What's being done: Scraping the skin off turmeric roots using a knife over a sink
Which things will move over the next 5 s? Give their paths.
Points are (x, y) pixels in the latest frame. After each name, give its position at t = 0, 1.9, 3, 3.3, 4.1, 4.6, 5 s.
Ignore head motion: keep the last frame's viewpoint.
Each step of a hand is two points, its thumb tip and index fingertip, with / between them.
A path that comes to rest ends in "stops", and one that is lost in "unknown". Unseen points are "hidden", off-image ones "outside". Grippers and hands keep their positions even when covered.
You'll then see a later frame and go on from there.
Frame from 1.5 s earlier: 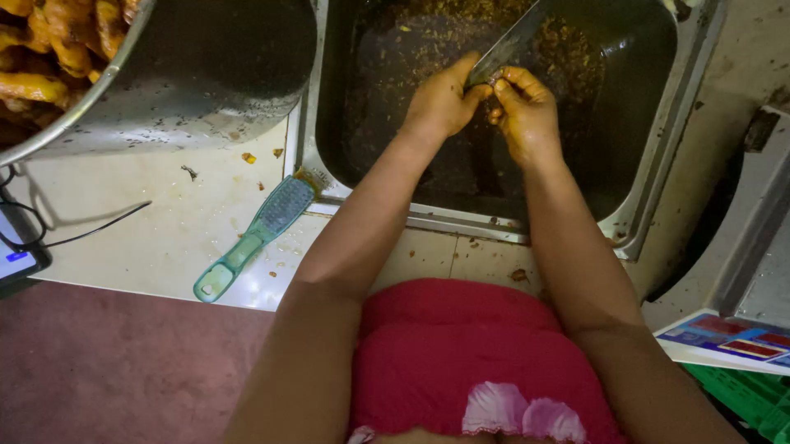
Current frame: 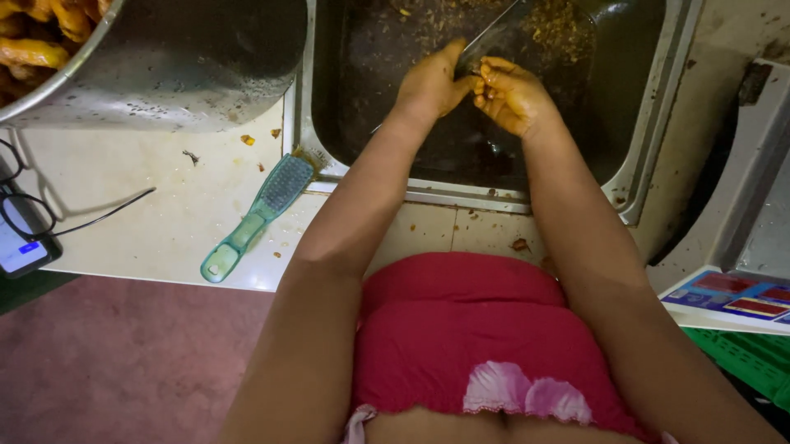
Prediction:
long steel knife: (467, 51) outside (447, 8) (452, 16) (456, 26) (482, 40) (467, 31)
handful of small turmeric roots: hidden hidden (492, 122) (495, 101) (511, 70) (503, 74) (491, 101)
left hand: (477, 82)/(466, 45) (448, 13)/outside (460, 28)/outside (460, 37)/(444, 9) (455, 48)/(449, 20) (495, 78)/(474, 30) (472, 51)/(467, 42)
right hand: (480, 70)/(485, 59) outside (490, 93)/(473, 105) (503, 80)/(492, 72) (533, 54)/(501, 38) (502, 83)/(508, 39) (490, 88)/(484, 89)

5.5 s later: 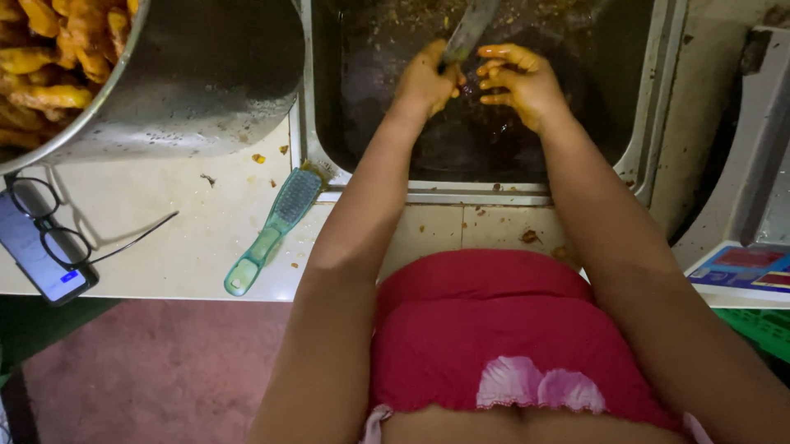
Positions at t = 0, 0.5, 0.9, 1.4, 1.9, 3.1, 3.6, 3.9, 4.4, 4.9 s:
long steel knife: (460, 43) (465, 48) (455, 39) (459, 54) (463, 44) (466, 53) (472, 61) stops
left hand: (455, 65)/(461, 62) (481, 71)/(474, 57) (465, 52)/(464, 42) (477, 76)/(458, 41) (471, 59)/(469, 47) (488, 79)/(465, 39) (481, 74)/(476, 48) (486, 80)/(473, 42) (488, 80)/(474, 38) (490, 79)/(479, 44)
right hand: (489, 71)/(479, 51) (487, 60)/(481, 53) (488, 60)/(482, 40) (482, 63)/(479, 57) (483, 64)/(481, 57) (489, 64)/(491, 50) (489, 68)/(492, 61) stops

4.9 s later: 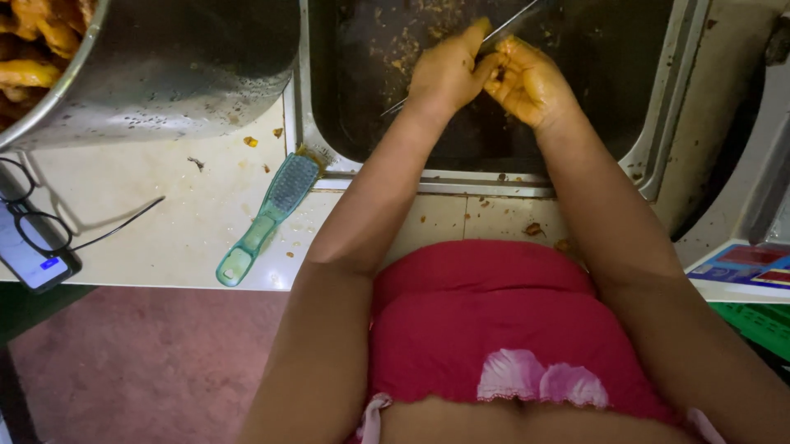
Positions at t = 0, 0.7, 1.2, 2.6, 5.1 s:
long steel knife: (484, 41) (478, 35) (478, 39) (473, 37) outside
left hand: (497, 60)/(486, 21) (500, 58)/(486, 21) (497, 53)/(490, 38) (494, 62)/(476, 31) outside

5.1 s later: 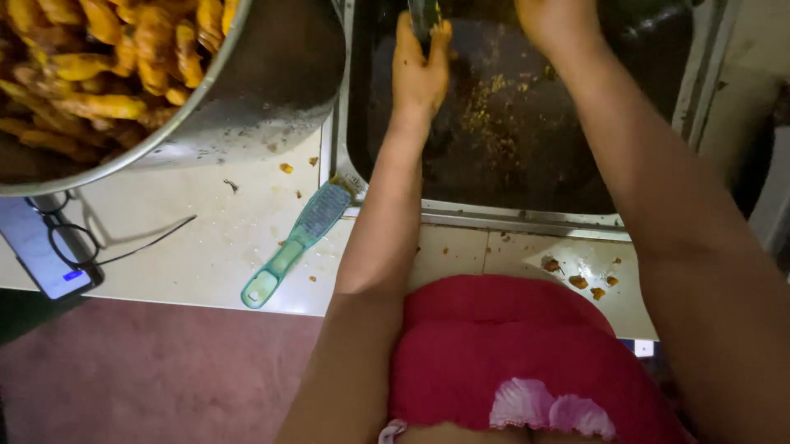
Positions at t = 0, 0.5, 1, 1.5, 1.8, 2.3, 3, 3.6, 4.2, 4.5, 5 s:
long steel knife: (422, 20) (435, 23) (438, 25) (472, 33) (507, 68) (460, 67) (499, 73) (499, 85) (499, 80) (512, 97) (501, 87)
handful of small turmeric roots: hidden hidden hidden (522, 103) (527, 103) (506, 126) (518, 108) (518, 116) (523, 106) (519, 115) (520, 107)
left hand: (441, 28)/(433, 21) (456, 30)/(443, 20) (457, 33)/(448, 27) (481, 51)/(480, 37) (507, 92)/(503, 77) (461, 92)/(450, 90) (511, 99)/(506, 81) (517, 101)/(506, 91) (518, 98)/(498, 73) (516, 105)/(514, 87) (522, 105)/(505, 77)

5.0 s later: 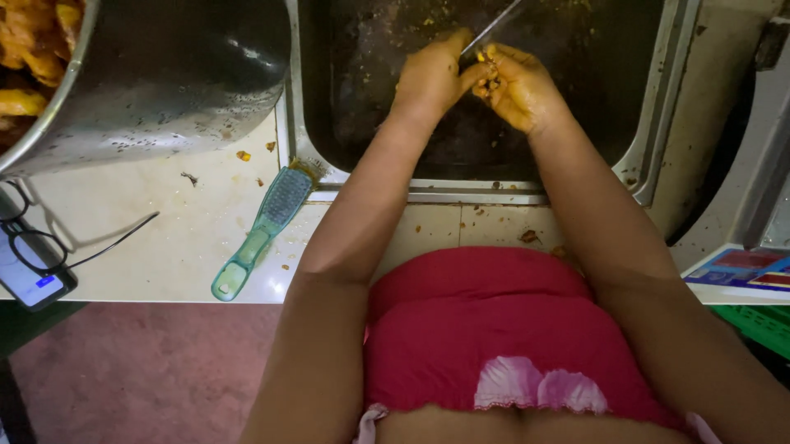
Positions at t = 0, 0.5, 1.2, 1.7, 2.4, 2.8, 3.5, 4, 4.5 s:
long steel knife: (467, 51) (469, 49) (472, 52) (479, 66) (462, 42) (465, 45) (501, 39) (483, 45) (497, 57)
handful of small turmeric roots: (488, 72) (491, 66) (491, 66) (495, 78) (488, 62) (489, 66) (510, 74) (502, 55) (521, 79)
left hand: (490, 69)/(471, 40) (492, 69)/(468, 33) (491, 68)/(476, 38) (493, 68)/(493, 45) (488, 61)/(465, 39) (488, 67)/(468, 44) (502, 72)/(489, 36) (507, 63)/(489, 23) (518, 74)/(519, 52)
right hand: (488, 52)/(483, 51) (494, 46)/(491, 46) (496, 46)/(492, 42) (495, 52)/(487, 51) (494, 49)/(490, 37) (491, 51)/(487, 35) (513, 69)/(492, 58) (503, 45)/(497, 37) (516, 55)/(506, 44)

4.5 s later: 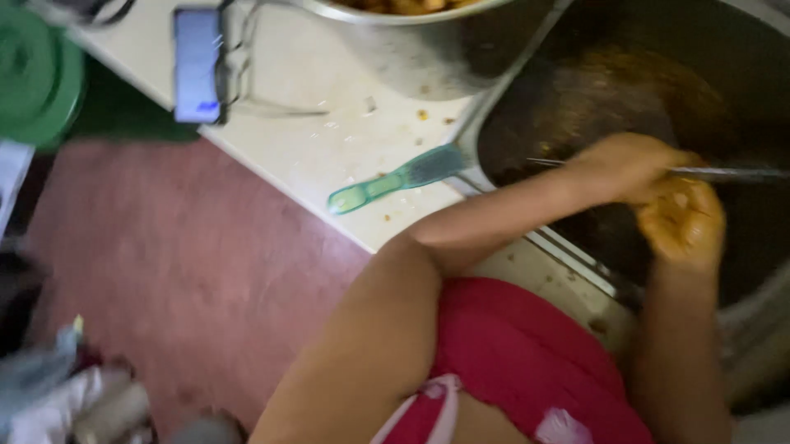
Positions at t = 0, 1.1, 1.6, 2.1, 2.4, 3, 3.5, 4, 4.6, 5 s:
long steel knife: (673, 170) (696, 193) (696, 177) (663, 159) (651, 155) (594, 132) (618, 122) (627, 148) (635, 158) (637, 164)
handful of small turmeric roots: (673, 200) (667, 201) (681, 202) (644, 180) (635, 173) (644, 178) (640, 165) (640, 175) (642, 176) (631, 183)
left hand: (684, 194)/(693, 178) (690, 212)/(691, 197) (693, 208)/(731, 172) (676, 182)/(667, 162) (669, 182)/(666, 159) (576, 143)/(570, 125) (618, 133)/(623, 125) (637, 179)/(645, 140) (638, 177)/(648, 148) (641, 182)/(647, 162)
right hand: (683, 179)/(680, 165) (695, 201)/(693, 168) (706, 195)/(700, 181) (677, 165)/(666, 159) (662, 162)/(662, 149) (638, 173)/(638, 171) (645, 150)/(643, 153) (650, 161)/(651, 161) (657, 161)/(651, 162) (652, 163)/(641, 173)

